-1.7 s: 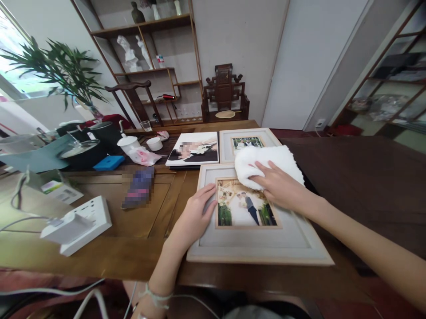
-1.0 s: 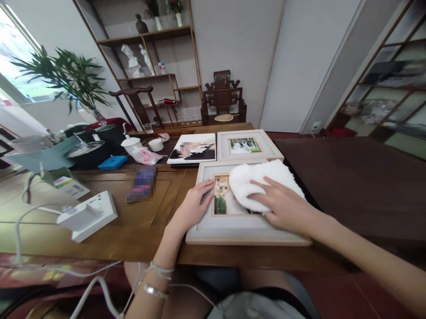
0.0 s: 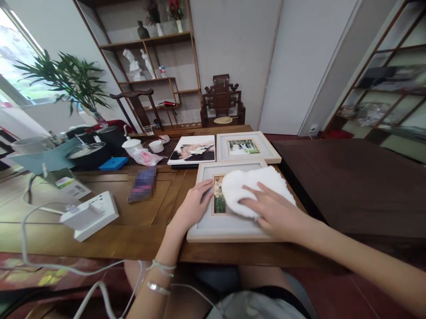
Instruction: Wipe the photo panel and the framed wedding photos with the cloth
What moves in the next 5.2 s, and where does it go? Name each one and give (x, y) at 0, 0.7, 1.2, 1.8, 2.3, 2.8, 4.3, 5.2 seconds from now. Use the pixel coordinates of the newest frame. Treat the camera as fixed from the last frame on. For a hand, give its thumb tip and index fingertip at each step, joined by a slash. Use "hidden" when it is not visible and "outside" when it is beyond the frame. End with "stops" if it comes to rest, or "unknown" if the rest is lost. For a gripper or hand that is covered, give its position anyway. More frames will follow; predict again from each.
white fluffy cloth: (256, 191) (261, 213) (256, 159) (260, 225) (247, 165) (253, 231) (281, 198) (240, 164)
right hand: (262, 213)/(237, 203) (274, 237)/(244, 236) (260, 175)/(238, 175) (272, 255)/(240, 251) (248, 183)/(228, 177) (265, 261)/(234, 259) (306, 220)/(281, 227) (246, 175)/(232, 180)

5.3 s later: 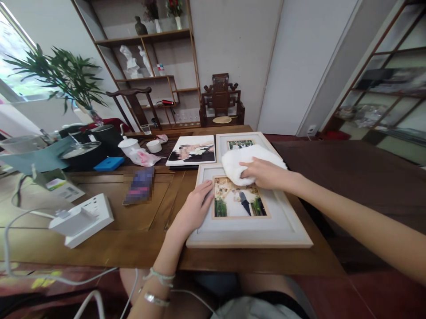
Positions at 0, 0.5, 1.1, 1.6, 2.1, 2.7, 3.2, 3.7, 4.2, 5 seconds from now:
white fluffy cloth: (252, 164) (280, 217) (257, 162) (272, 212) (256, 166) (274, 229) (253, 164) (270, 228) (246, 163) (251, 192)
right hand: (258, 177)/(243, 183) (290, 243)/(261, 245) (260, 178)/(242, 171) (288, 239)/(250, 232) (259, 184)/(241, 178) (292, 259)/(256, 262) (252, 182)/(235, 176) (283, 256)/(254, 261) (243, 181)/(226, 174) (254, 221)/(228, 217)

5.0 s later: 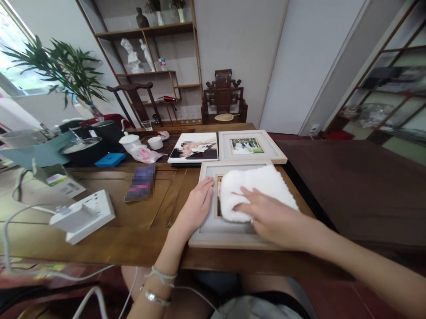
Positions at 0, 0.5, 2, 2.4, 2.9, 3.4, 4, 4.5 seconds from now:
white fluffy cloth: (256, 191) (260, 210) (272, 163) (276, 227) (258, 163) (273, 225) (253, 163) (263, 229)
right hand: (259, 221)/(232, 216) (261, 245)/(240, 239) (286, 177)/(264, 179) (296, 254)/(254, 249) (263, 182)/(241, 177) (302, 254)/(251, 249) (254, 180)/(232, 176) (277, 256)/(241, 256)

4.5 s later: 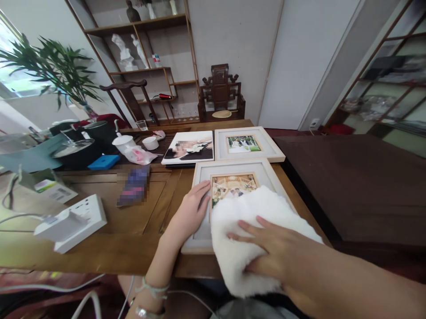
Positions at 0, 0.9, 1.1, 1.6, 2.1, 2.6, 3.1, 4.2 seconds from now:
white fluffy cloth: (258, 236) (255, 242) (253, 218) (252, 176) (249, 208) (242, 184) (242, 195) (300, 173)
right hand: (272, 265)/(234, 266) (272, 279)/(248, 292) (268, 244)/(242, 252) (256, 199)/(231, 197) (257, 236)/(223, 229) (243, 210)/(218, 208) (269, 216)/(238, 221) (308, 160)/(302, 169)

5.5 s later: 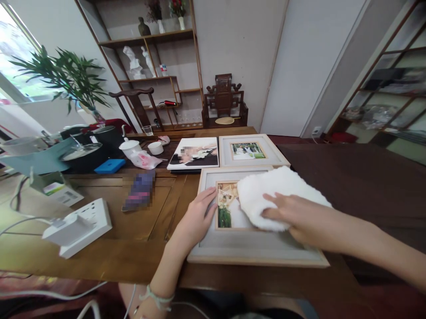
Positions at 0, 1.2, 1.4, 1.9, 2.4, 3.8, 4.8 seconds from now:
white fluffy cloth: (278, 198) (276, 236) (266, 216) (256, 169) hidden (257, 195) (270, 247)
right hand: (298, 222)/(266, 224) (291, 270)/(248, 258) (278, 248)/(240, 232) (263, 188)/(238, 183) unknown

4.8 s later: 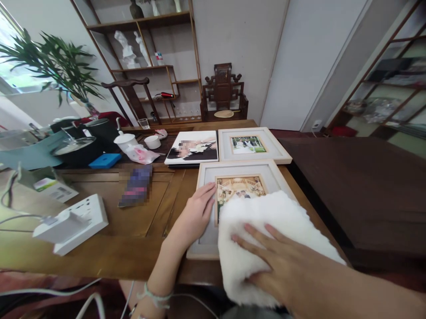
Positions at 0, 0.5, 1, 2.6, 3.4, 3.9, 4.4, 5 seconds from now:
white fluffy cloth: (272, 244) (253, 164) (260, 233) (281, 198) (231, 168) (279, 165) (291, 245) (261, 169)
right hand: (264, 285)/(239, 279) (253, 185)/(230, 176) (270, 274)/(240, 272) (311, 215)/(289, 225) (243, 184)/(219, 185) (298, 183)/(271, 181) (321, 289)/(269, 278) (269, 190)/(240, 183)

